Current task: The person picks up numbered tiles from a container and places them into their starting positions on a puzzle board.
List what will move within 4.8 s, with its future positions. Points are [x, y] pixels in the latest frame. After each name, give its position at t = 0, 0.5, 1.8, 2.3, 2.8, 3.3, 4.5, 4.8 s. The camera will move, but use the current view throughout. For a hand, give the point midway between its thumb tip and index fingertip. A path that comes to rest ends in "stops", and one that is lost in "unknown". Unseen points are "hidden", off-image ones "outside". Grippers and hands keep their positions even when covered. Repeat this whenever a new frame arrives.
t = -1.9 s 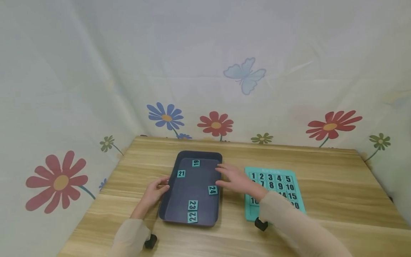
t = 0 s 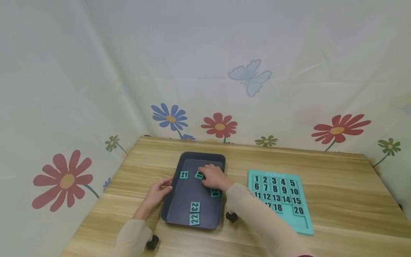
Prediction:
teal number 19 tile: [200, 175] [197, 180] [216, 186] [247, 189] [278, 196] [290, 208] stops
right hand: [196, 173] [194, 179] [213, 184] [242, 187] [272, 194] [284, 205] [258, 188] [236, 184]

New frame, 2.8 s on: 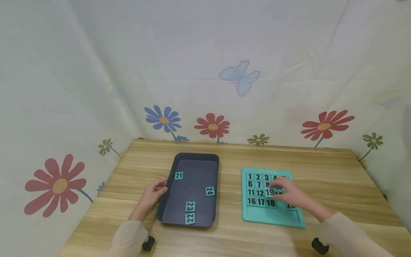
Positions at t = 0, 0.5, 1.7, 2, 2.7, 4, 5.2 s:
teal number 19 tile: [270, 192] [282, 203] stops
teal number 21 tile: [179, 175] [179, 175] [179, 175] [179, 175] [179, 175] [188, 183] [204, 183]
right hand: [264, 191] [277, 201] [251, 185] [230, 182] [181, 179] [185, 180] [201, 183]

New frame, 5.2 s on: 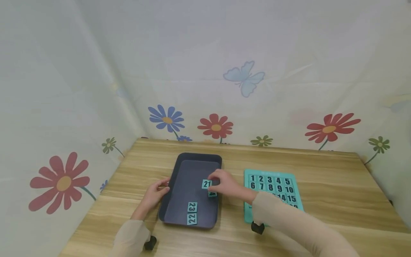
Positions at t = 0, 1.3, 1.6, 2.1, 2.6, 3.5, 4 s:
teal number 21 tile: [207, 184] [255, 212] stops
right hand: [204, 183] [250, 210] [249, 211] [241, 205] [216, 196] [189, 212] [187, 216]

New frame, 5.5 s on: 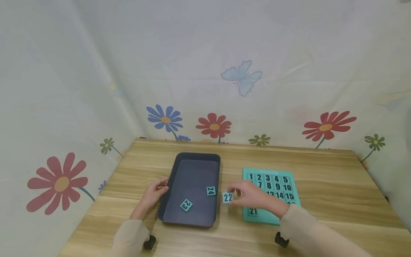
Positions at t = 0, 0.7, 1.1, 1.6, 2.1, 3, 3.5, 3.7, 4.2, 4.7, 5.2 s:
teal number 22 tile: [228, 198] [259, 208] [263, 212] stops
teal number 23 tile: [186, 205] [186, 205] [186, 205] [186, 205] [186, 205] [186, 205] [184, 204] [182, 204] [181, 203] [188, 204] [206, 201]
right hand: [223, 196] [254, 205] [258, 209] [257, 209] [238, 200] [190, 201] [182, 203] [179, 203] [178, 202] [185, 203] [202, 199]

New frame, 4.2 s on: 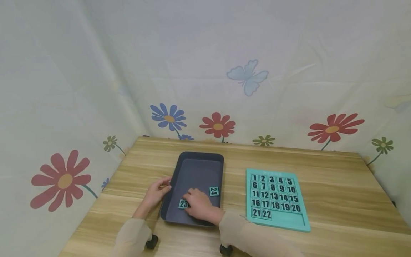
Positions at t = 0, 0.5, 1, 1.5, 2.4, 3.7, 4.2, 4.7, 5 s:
teal number 23 tile: [184, 203] [191, 205] [209, 202] [240, 193] [279, 209] [277, 215] stops
right hand: [181, 201] [188, 203] [205, 200] [234, 191] [271, 207] [250, 196] [218, 190] [208, 190] [208, 190]

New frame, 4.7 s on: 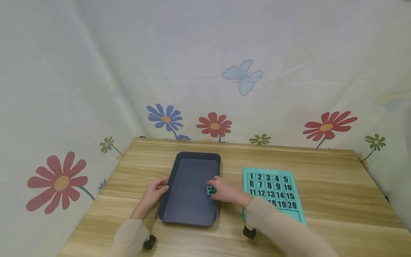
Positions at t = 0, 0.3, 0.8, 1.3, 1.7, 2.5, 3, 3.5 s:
teal number 24 tile: [211, 190] [211, 191] [210, 191] [209, 192] [211, 192] [244, 191] [273, 198] [288, 211]
right hand: [205, 189] [205, 189] [204, 188] [206, 190] [207, 190] [239, 190] [266, 196] [281, 208]

